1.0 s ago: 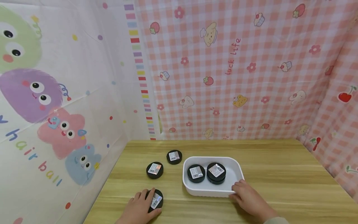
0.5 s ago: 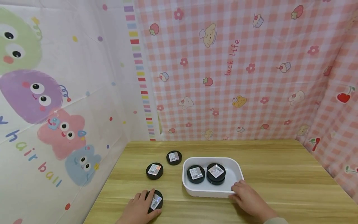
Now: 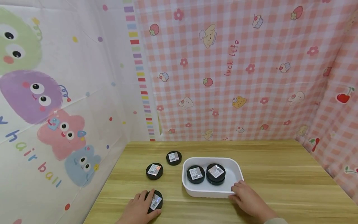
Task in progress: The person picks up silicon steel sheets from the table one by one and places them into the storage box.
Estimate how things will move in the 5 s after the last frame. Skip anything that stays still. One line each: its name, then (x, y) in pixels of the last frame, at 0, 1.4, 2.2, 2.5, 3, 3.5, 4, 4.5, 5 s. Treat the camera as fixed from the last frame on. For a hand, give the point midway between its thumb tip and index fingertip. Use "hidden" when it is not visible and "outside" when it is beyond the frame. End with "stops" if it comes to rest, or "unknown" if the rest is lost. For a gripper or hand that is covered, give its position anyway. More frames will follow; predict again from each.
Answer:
black round disc with white label: (154, 201) (159, 197) (166, 189) (169, 187) (174, 183) (175, 180) (177, 177) (183, 173) (188, 169)
left hand: (158, 196) (162, 192) (169, 184) (171, 182) (175, 178) (175, 176) (179, 175) (184, 169) (188, 165)

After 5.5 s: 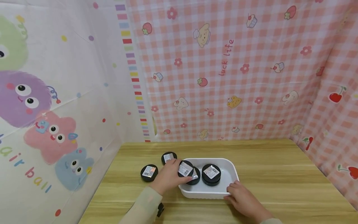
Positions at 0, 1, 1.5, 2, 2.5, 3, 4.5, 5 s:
black round disc with white label: (185, 169) (189, 168) (191, 167) (191, 167) (192, 168) (193, 169) stops
left hand: (185, 165) (189, 166) (190, 165) (192, 167) (193, 167) (193, 168) stops

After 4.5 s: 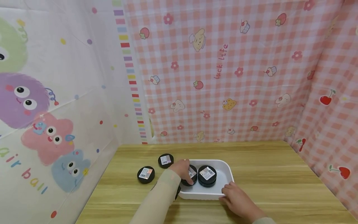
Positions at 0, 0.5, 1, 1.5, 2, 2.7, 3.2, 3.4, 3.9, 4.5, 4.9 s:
left hand: (189, 173) (191, 171) (191, 166) (191, 164) (188, 162) (183, 165) (178, 168) (177, 170) (175, 171) (168, 174) (165, 175)

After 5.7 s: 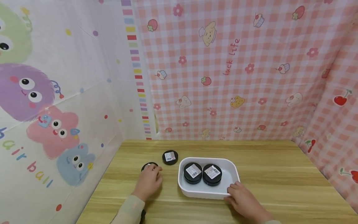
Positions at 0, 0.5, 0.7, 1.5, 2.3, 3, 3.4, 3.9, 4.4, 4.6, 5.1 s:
left hand: (161, 169) (157, 167) (155, 166) (154, 165) (152, 167) stops

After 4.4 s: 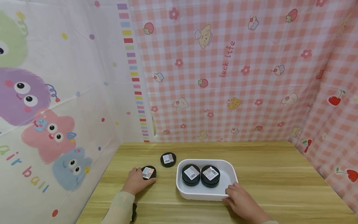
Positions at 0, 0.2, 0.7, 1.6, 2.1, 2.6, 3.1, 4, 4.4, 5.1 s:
black round disc with white label: (148, 173) (149, 173) (151, 172) (158, 167) (164, 165) (168, 164) (174, 163) (183, 165) (189, 166) (196, 165)
left hand: (148, 172) (148, 172) (150, 171) (158, 166) (163, 164) (168, 162) (174, 161) (182, 163) (187, 164) (194, 163)

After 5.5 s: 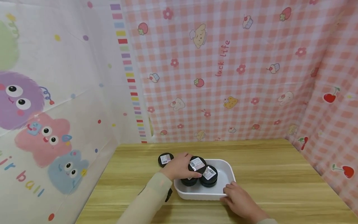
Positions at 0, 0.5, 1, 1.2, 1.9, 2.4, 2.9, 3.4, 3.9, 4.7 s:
black round disc with white label: (197, 165) (202, 165) (206, 166) (207, 167) (208, 168) stops
left hand: (195, 162) (200, 163) (203, 164) (205, 164) (206, 166) (207, 168) (205, 169) (205, 168) (202, 163) (189, 157)

